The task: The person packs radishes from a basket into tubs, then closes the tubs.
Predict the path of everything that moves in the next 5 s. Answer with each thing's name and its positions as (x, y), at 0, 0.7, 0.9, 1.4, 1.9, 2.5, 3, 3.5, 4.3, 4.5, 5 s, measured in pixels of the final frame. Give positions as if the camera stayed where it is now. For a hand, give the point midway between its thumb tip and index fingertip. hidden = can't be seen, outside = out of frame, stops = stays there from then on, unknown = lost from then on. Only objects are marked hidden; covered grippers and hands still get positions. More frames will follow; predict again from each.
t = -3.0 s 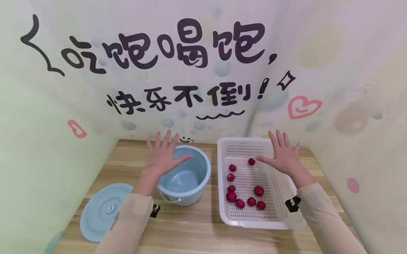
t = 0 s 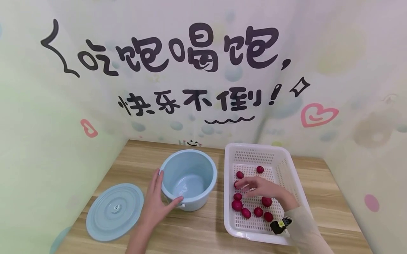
large red radish: (237, 205) (238, 206) (238, 208) (238, 212) (238, 219) (240, 229) (243, 230) (245, 229) (241, 211) (241, 208) (239, 200)
right hand: (239, 191) (238, 202) (239, 204) (239, 207) (237, 212) (239, 224) (241, 226) (242, 226) (239, 210) (239, 208) (238, 199)

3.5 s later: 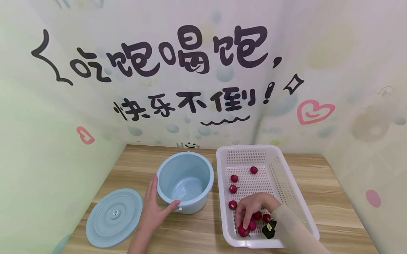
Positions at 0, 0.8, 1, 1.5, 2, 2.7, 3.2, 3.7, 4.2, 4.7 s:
large red radish: (244, 231) (239, 212) (239, 209) (237, 201) (236, 195) (234, 187) (233, 180) (229, 175) (222, 170) (215, 170)
right hand: (241, 227) (236, 212) (237, 209) (235, 200) (234, 195) (233, 186) (231, 180) (228, 174) (220, 168) (213, 168)

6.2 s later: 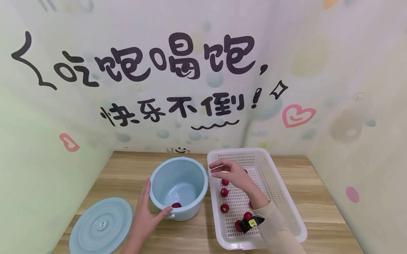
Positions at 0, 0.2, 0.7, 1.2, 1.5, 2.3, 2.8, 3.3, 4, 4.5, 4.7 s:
right hand: (210, 170) (213, 168) (219, 167) (224, 167) (225, 169) (225, 173) (226, 176) (225, 179) (224, 186) (223, 190) (224, 191)

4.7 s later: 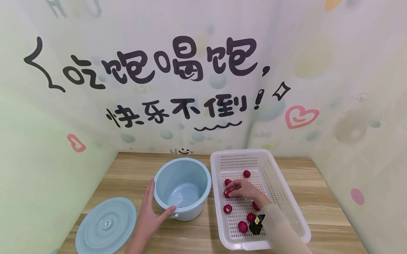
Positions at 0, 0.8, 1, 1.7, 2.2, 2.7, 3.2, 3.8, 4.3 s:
small red radish with pale tip: (227, 193) (227, 193) (227, 193) (227, 193) (227, 190) (227, 185) (227, 180) (224, 176) (219, 173)
right hand: (226, 192) (226, 193) (226, 193) (226, 192) (227, 188) (226, 184) (226, 179) (223, 175) (218, 173)

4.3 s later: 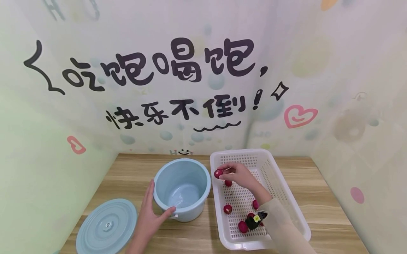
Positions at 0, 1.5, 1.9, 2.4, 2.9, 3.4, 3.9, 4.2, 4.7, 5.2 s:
small red radish with pale tip: (219, 174) (208, 176) (207, 177) (204, 179) (201, 195) stops
right hand: (218, 173) (207, 175) (205, 176) (204, 176) (206, 175) (210, 173) (215, 173) (218, 174) (222, 175) (223, 176)

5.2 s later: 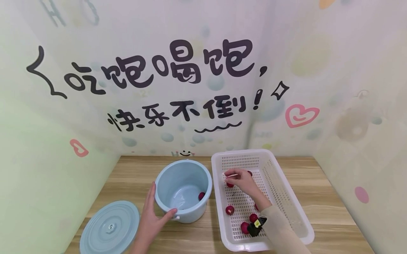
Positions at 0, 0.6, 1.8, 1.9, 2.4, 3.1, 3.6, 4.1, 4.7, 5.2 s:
small red radish: (230, 185) (230, 185) (230, 183) (230, 183) (230, 183) (230, 182) (231, 179) (232, 175) (232, 170) (228, 166)
right hand: (225, 177) (227, 177) (230, 183) (230, 183) (230, 183) (230, 183) (232, 179) (232, 175) (233, 170) (229, 166)

